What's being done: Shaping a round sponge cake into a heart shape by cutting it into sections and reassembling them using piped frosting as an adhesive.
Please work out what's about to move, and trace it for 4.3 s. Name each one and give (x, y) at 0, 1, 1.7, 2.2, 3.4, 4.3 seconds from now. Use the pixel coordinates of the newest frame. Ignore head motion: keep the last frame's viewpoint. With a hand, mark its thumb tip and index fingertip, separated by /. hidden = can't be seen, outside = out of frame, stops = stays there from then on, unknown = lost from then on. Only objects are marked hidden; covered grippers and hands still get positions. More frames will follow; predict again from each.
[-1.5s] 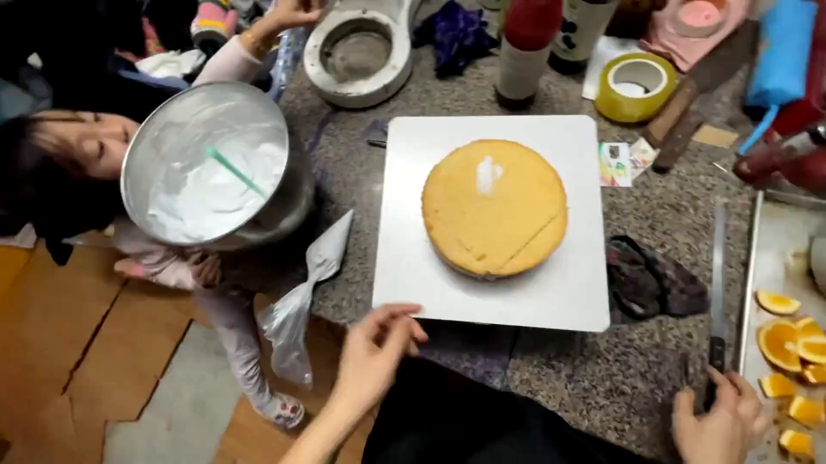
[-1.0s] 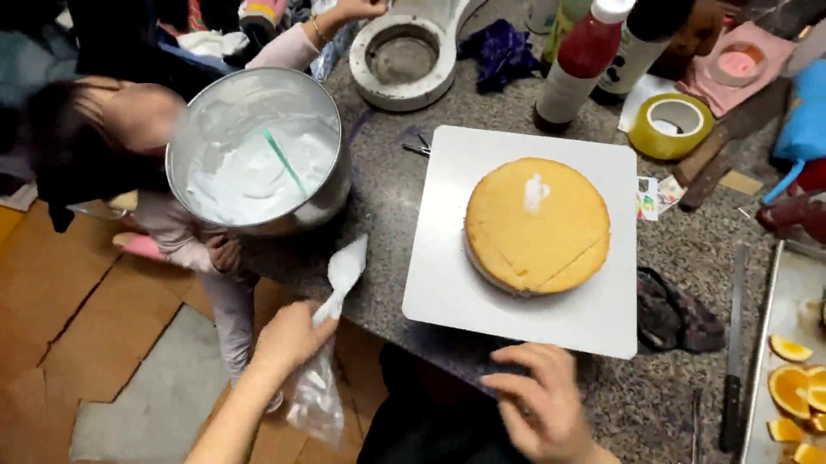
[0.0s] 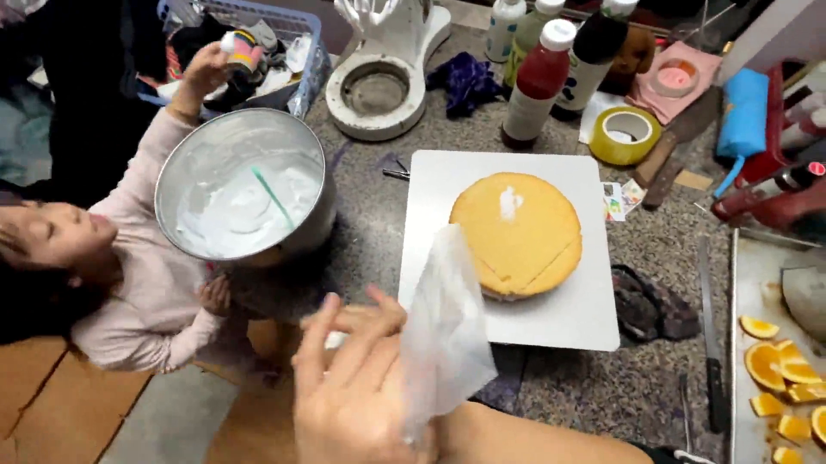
white square cake board: (508, 245) (508, 245) (521, 250) (527, 247) (525, 254) (527, 246)
piping bag of white frosting: (432, 342) (782, 310) (710, 303) (669, 301) (686, 292) (693, 298)
curved sponge cake slice: (555, 275) (555, 275) (516, 287) (502, 277) (471, 229) (514, 284)
curved sponge cake slice: (474, 269) (474, 269) (470, 224) (488, 198) (526, 179) (474, 215)
left hand: (374, 318)/(354, 286) (564, 411)/(587, 386) (481, 377)/(494, 346) (495, 394)/(516, 369) (468, 371)/(481, 341) (494, 398)/(507, 344)
right hand: (334, 322)/(338, 303) outside (754, 283)/(708, 294) (690, 277)/(652, 297) (708, 272)/(678, 290) (716, 276)/(685, 298)

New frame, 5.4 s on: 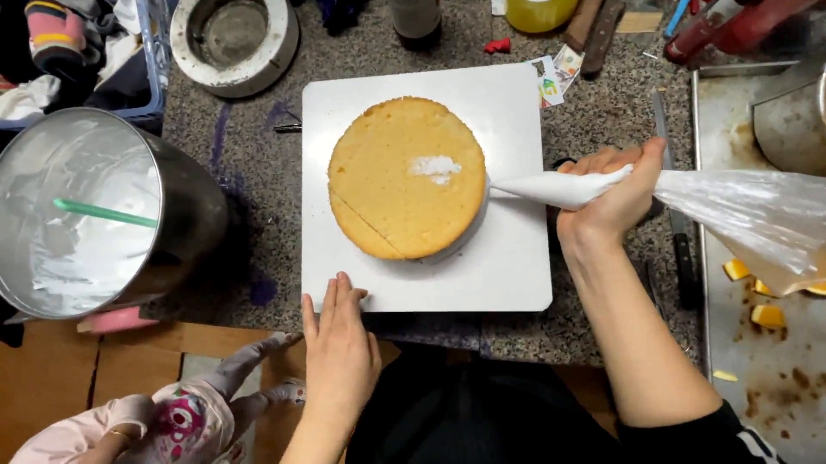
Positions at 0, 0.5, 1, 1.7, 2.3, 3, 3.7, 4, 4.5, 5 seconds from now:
piping bag of white frosting: (609, 186) (611, 201) (605, 199) (611, 190) (604, 202) (608, 186) (640, 171) (615, 171) (606, 170) (600, 185)
curved sponge cake slice: (355, 229) (413, 244) (377, 243) (379, 244) (406, 245) (342, 213) (333, 167) (340, 140) (353, 125) (340, 142)
curved sponge cake slice: (359, 124) (337, 180) (343, 147) (341, 148) (338, 172) (373, 112) (416, 111) (437, 119) (453, 133) (438, 118)
left hand: (357, 338)/(363, 296) (425, 354)/(436, 325) (370, 350)/(369, 302) (373, 351)/(372, 304) (403, 354)/(407, 309) (356, 349)/(359, 307) (384, 363)/(391, 320) (352, 341)/(361, 303) (340, 332)/(353, 295) (374, 345)/(382, 313)
right hand: (660, 136)/(618, 178) (657, 148)/(619, 196) (645, 139)/(608, 189) (666, 132)/(622, 182) (651, 133)/(611, 190) (658, 112)/(617, 172) (660, 128)/(644, 133) (651, 125)/(641, 117) (650, 128)/(607, 169) (633, 144)/(600, 185)

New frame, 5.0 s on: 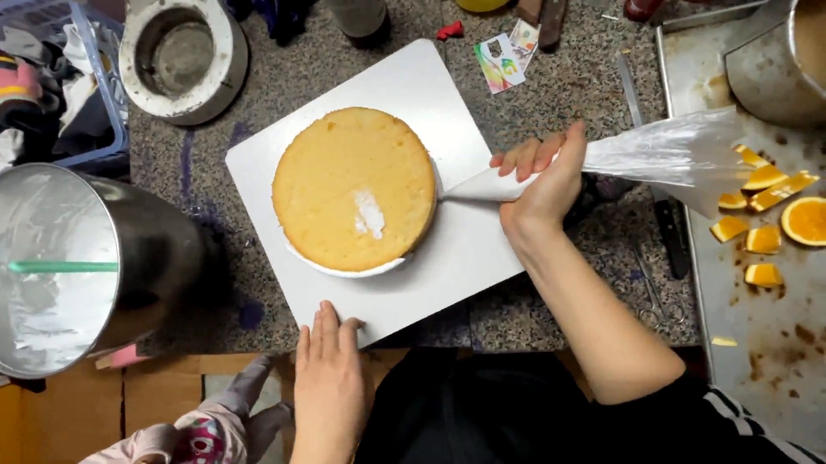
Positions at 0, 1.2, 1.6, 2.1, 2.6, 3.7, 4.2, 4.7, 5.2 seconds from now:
white square cake board: (379, 198) (381, 200) (382, 198) (380, 200) (382, 199) (381, 198) (382, 200) (381, 203) (356, 219)
piping bag of white frosting: (549, 171) (538, 145) (543, 166) (540, 175) (537, 135) (535, 169) (523, 130) (611, 195) (580, 242)
curved sponge cake slice: (287, 160) (298, 141) (286, 163) (283, 188) (286, 157) (284, 171) (292, 150) (278, 179) (291, 248)
curved sponge cake slice: (385, 120) (406, 135) (384, 120) (359, 116) (389, 125) (378, 119) (401, 132) (372, 121) (306, 137)
left hand: (351, 361)/(355, 327) (326, 349)/(328, 315) (363, 359)/(369, 332) (403, 365)/(410, 339) (349, 356)/(352, 327) (384, 354)/(387, 326) (329, 347)/(334, 316) (362, 368)/(362, 335) (393, 383)/(410, 345)
right hand: (576, 123)/(548, 171) (564, 89)/(540, 142) (573, 105)/(545, 166) (567, 108)/(543, 171) (567, 68)/(537, 132) (559, 100)/(526, 176) (548, 58)/(515, 136) (641, 173)/(613, 173) (596, 223)/(562, 235)

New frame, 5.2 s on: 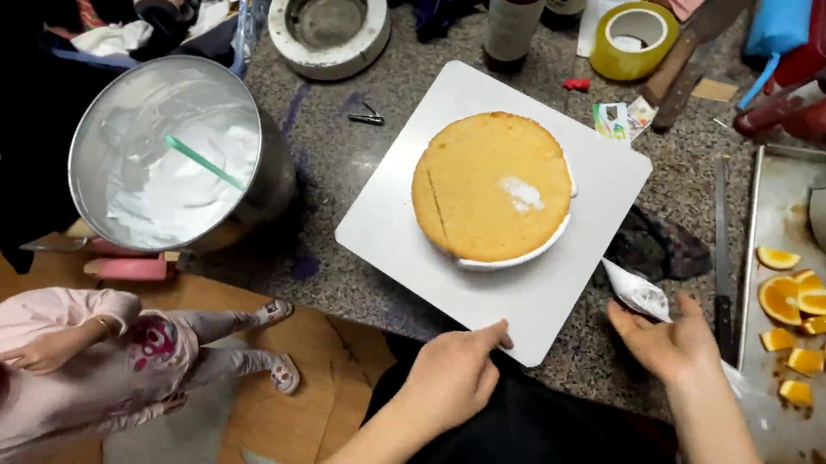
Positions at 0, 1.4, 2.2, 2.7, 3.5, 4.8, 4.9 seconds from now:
curved sponge cake slice: (426, 213) (439, 248) (429, 261) (432, 304) (548, 282) (543, 262) (544, 261)
left hand: (486, 365)/(508, 336) (416, 222)/(406, 189) (399, 245)/(372, 207) (393, 295)/(391, 269) (524, 298)/(501, 285) (516, 280)/(505, 268) (518, 280)/(507, 268)
right hand: (679, 290)/(637, 291) (583, 295)/(572, 293) (552, 322)/(572, 300) (465, 342)/(466, 298) (580, 279)/(564, 264) (575, 250)/(557, 249) (576, 248)/(556, 249)

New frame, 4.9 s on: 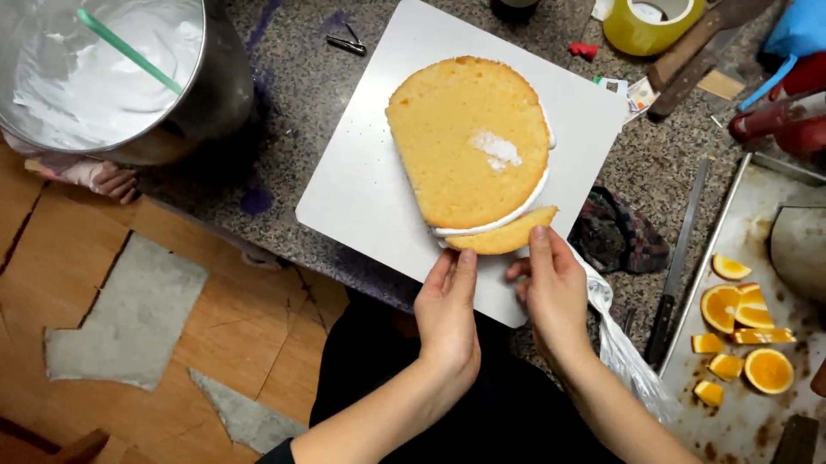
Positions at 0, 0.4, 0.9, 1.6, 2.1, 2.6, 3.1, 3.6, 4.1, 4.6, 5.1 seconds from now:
curved sponge cake slice: (503, 236) (498, 240) (475, 244) (479, 238) (478, 242) (474, 244) (469, 249) (341, 116) stops
curved sponge cake slice: (434, 68) (434, 68) (434, 68) (434, 68) (434, 68) (434, 68) (434, 68) (434, 68) (434, 68) (434, 68) (502, 202)
left hand: (470, 252)/(464, 237) (461, 253)/(456, 235) (440, 255)/(440, 239) (438, 242)/(435, 233) (434, 254)/(435, 246) (440, 236)/(432, 235) (451, 245)/(435, 241) (378, 248)/(370, 238) (345, 228)/(341, 213) (303, 205)/(287, 185) (474, 277)/(447, 250)
right hand: (538, 228)/(518, 225) (531, 248)/(514, 237) (511, 256)/(502, 236) (516, 235)/(501, 218) (525, 250)/(508, 234) (509, 228)/(499, 224) (501, 245)/(497, 237) (568, 325)/(562, 300) (611, 304)/(610, 281) (607, 155)/(590, 142) (536, 173)/(518, 178)

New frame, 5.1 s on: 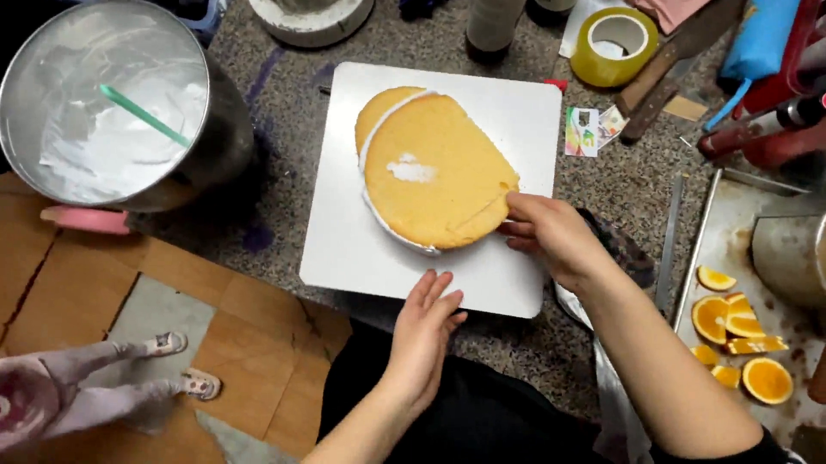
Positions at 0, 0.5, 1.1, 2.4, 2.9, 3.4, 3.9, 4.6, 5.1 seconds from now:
curved sponge cake slice: (484, 224) (460, 232) (465, 231) (486, 296) (414, 275) (415, 268) (417, 261) (431, 260) (430, 259)
left hand: (455, 295)/(433, 271) (463, 239)/(446, 240) (447, 229)/(441, 241) (454, 308)/(455, 289) (366, 273)/(383, 259) (362, 266)/(382, 257) (371, 249)/(377, 257) (388, 262)/(398, 256) (391, 264)/(405, 255)
right hand: (505, 196)/(491, 201) (490, 213)/(493, 226) (477, 215)/(481, 222) (518, 294)/(510, 280) (441, 277)/(437, 267) (435, 272)/(435, 259) (432, 253)/(447, 254) (456, 261)/(461, 249) (455, 258)/(455, 245)

